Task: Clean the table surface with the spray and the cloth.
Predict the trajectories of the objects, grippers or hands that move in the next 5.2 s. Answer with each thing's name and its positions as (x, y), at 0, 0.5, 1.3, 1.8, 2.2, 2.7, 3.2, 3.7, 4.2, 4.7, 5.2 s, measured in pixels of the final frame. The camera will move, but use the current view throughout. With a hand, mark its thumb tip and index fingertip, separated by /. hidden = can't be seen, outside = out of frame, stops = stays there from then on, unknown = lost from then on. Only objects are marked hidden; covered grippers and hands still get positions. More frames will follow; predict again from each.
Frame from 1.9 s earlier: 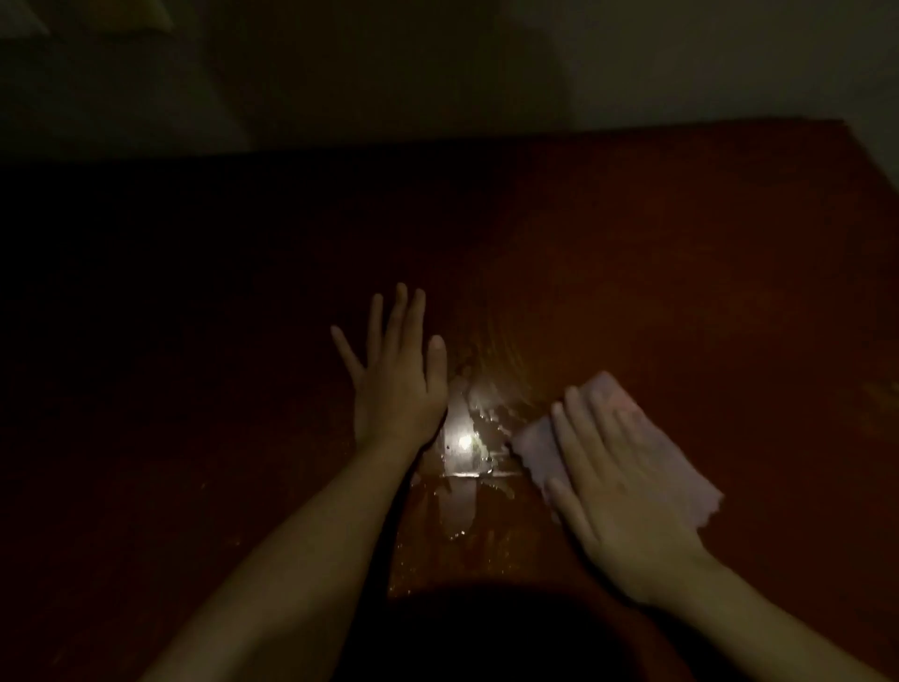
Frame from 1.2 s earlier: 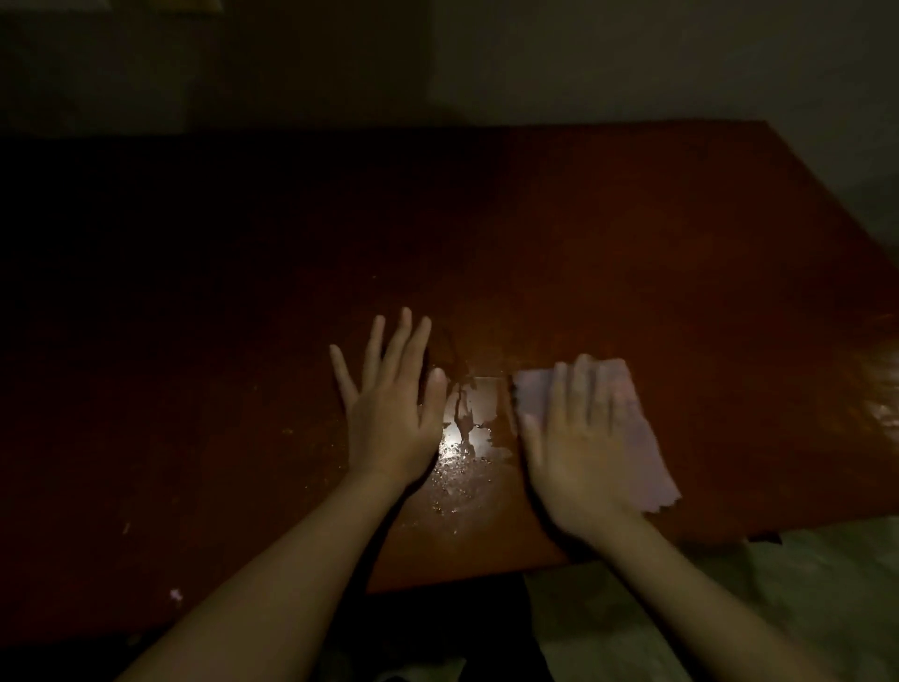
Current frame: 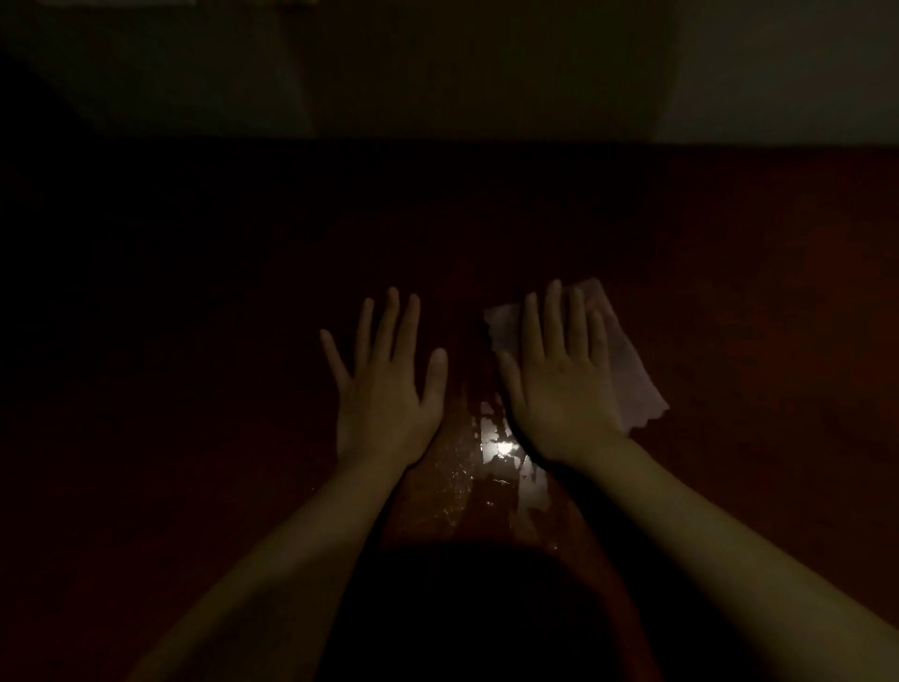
light purple cleaning cloth: (573, 360) (581, 528) (590, 677) (520, 344) (492, 414) (469, 581) outside (398, 464) (336, 415) (307, 578) outside
left hand: (441, 347)/(410, 293) (443, 421)/(421, 355) (328, 487)/(311, 405) (344, 329)/(328, 275) (340, 301)/(328, 252) (280, 412)/(288, 348) (200, 483)/(218, 405) (209, 376)/(201, 311) (222, 354)/(219, 307) (186, 439)/(198, 359) (133, 535)/(167, 434)
right hand: (503, 349)/(536, 294) (504, 505)/(545, 436) (512, 622)/(570, 537) (455, 316)/(501, 268) (429, 412)/(455, 353) (394, 556)/(444, 479) (378, 659)/(443, 588) (334, 429)/(398, 372) (269, 422)/(308, 365) (247, 566)/(295, 488) outside/(244, 615)

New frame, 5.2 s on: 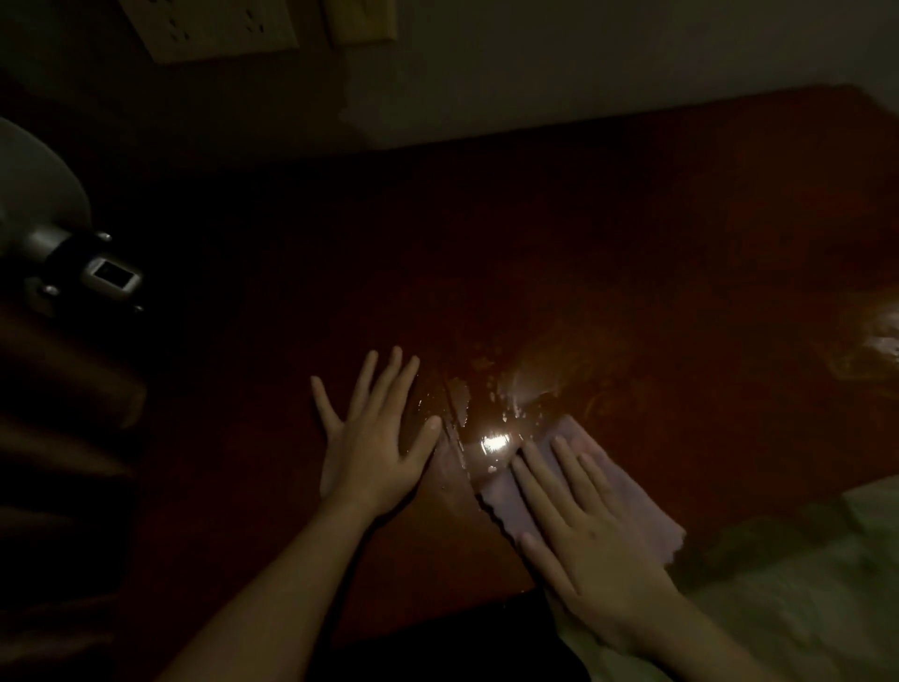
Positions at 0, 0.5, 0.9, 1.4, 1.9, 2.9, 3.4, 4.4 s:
light purple cleaning cloth: (582, 509) (564, 382) (474, 270) (451, 261) (453, 347) (432, 360) (364, 296) (377, 440)
left hand: (441, 411)/(415, 350) (373, 354)/(340, 308) (357, 324)/(328, 286) (336, 308)/(311, 275) (322, 305)/(311, 270) (239, 377)/(244, 333) (231, 350)/(227, 312) (203, 384)/(214, 341)
right hand: (522, 523)/(525, 455) (511, 370)/(532, 320) (419, 268)/(434, 229) (398, 266)/(407, 226) (394, 349)/(412, 302) (376, 352)/(400, 304) (306, 297)/(326, 252) (316, 449)/(334, 393)

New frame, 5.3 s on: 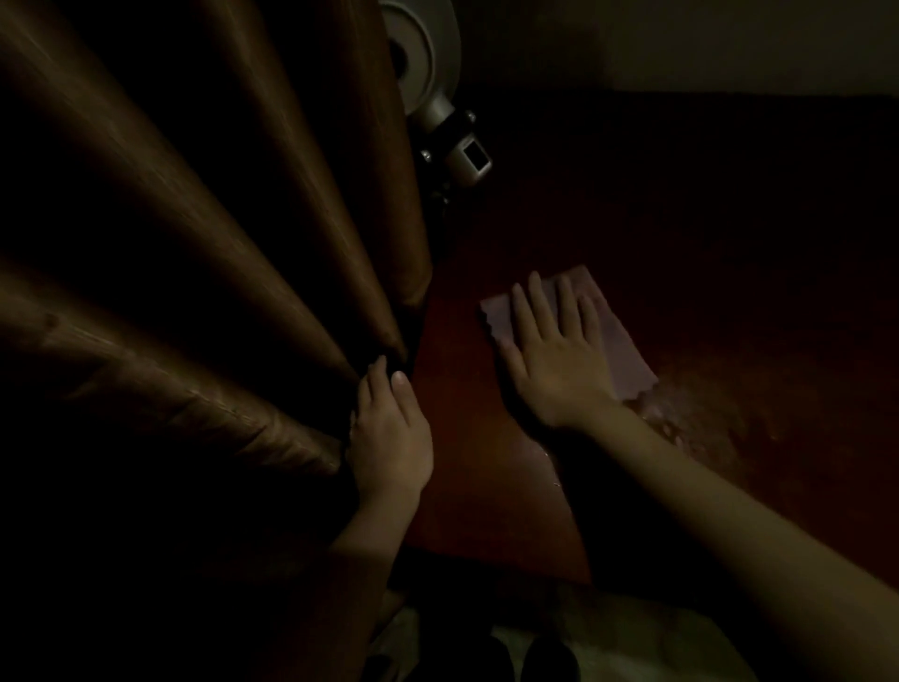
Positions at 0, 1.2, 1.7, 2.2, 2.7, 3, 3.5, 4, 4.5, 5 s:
light purple cleaning cloth: (567, 342) (679, 554) (739, 413) (677, 249) (603, 372) (755, 496) outside (805, 345) outside outside
left hand: (398, 368)/(382, 348) (424, 356)/(412, 333) (495, 323)/(496, 281) (528, 254)/(527, 232) (508, 292)/(510, 265) (516, 367)/(518, 328) (605, 436)/(598, 377) (692, 282)/(659, 248) (709, 239)/(684, 208) (758, 337)/(725, 287)
right hand: (500, 331)/(521, 279) (619, 483)/(671, 451) (682, 364)/(729, 325) (621, 235)/(638, 192) (540, 355)/(561, 313) (689, 448)/(736, 412) (824, 535)/(856, 483) (745, 328)/(747, 290) outside outside

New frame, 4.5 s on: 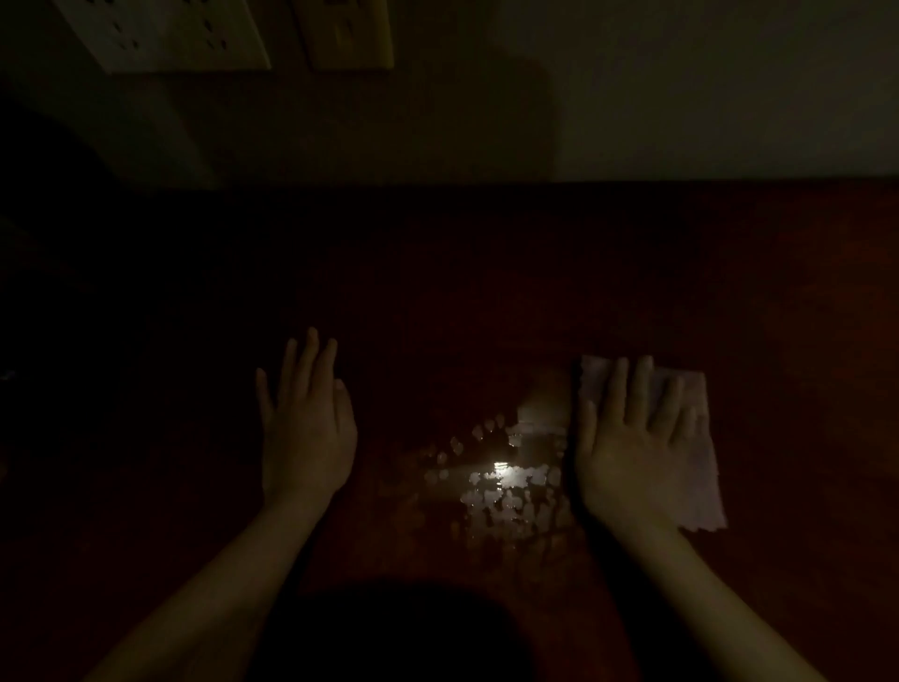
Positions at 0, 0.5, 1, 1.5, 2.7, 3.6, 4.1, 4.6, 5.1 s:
light purple cleaning cloth: (649, 443) (639, 669) outside (693, 610) (794, 602) outside (828, 430) outside outside
left hand: (336, 376)/(323, 337) (335, 512)/(325, 444) (367, 601)/(360, 512) (509, 471)/(487, 409) (565, 511)/(529, 451) (796, 646)/(731, 538) (738, 433)/(683, 381) (713, 432)/(687, 382) (819, 595)/(751, 514)
right hand: (592, 401)/(629, 364) (568, 609)/(610, 548) outside/(650, 665) (616, 588)/(635, 517) (728, 591)/(720, 515) outside/(870, 606) (780, 432)/(760, 374) outside outside

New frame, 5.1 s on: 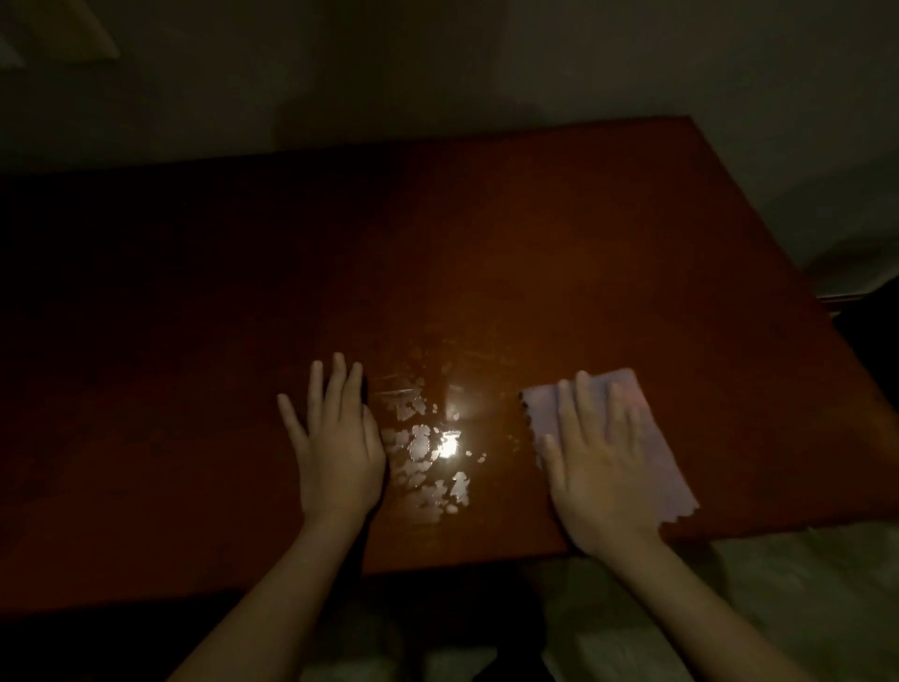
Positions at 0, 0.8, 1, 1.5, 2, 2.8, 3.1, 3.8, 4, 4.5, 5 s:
light purple cleaning cloth: (608, 449) (665, 498) (628, 452) (621, 291) (738, 301) (793, 466) (876, 425) (765, 258) (817, 341) (802, 470) (785, 464)
left hand: (365, 406)/(351, 363) (423, 434)/(405, 383) (490, 392)/(475, 346) (527, 275)/(506, 244) (525, 277)/(511, 237) (573, 389)/(553, 341) (581, 381)/(553, 337) (658, 244)/(628, 217) (661, 266)/(635, 236) (660, 408)/(637, 360) (666, 411)/(646, 359)
right hand: (547, 429)/(569, 384) (604, 464)/(625, 422) (569, 438)/(577, 393) (571, 284)/(574, 251) (688, 273)/(705, 250) (732, 450)/(728, 399) (820, 399)/(811, 356) (744, 249)/(740, 223) (795, 331)/(790, 304) (745, 449)/(738, 414) (780, 485)/(752, 429)

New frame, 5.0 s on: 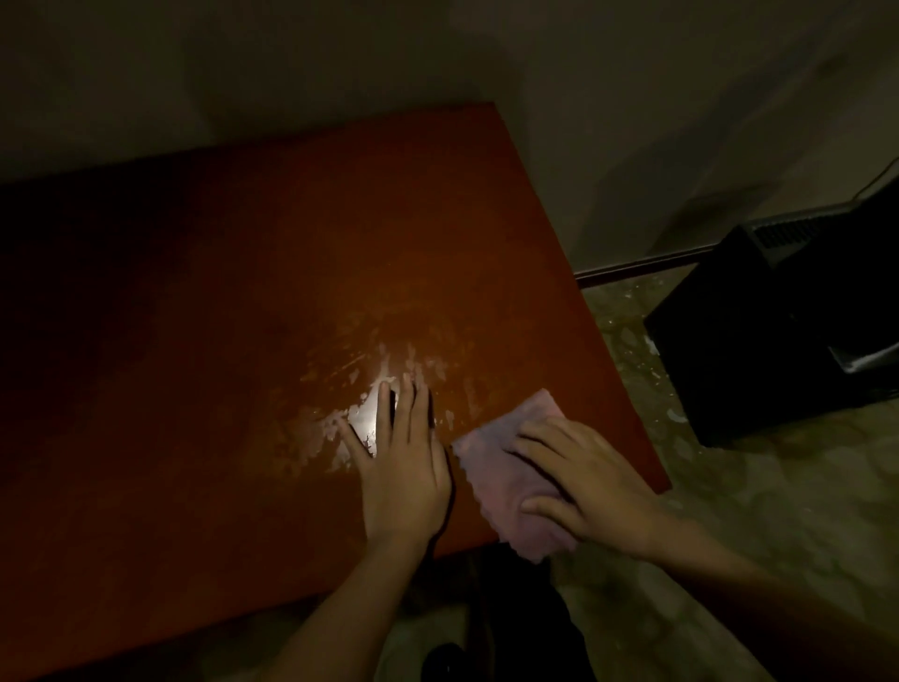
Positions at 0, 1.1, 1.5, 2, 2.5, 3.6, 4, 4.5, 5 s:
light purple cleaning cloth: (527, 474) (628, 544) outside outside outside outside outside outside outside
left hand: (432, 433)/(416, 382) (470, 551)/(446, 452) outside/(731, 550) outside outside outside outside outside outside
right hand: (515, 497)/(508, 440) (631, 544)/(632, 467) outside outside outside outside outside outside outside

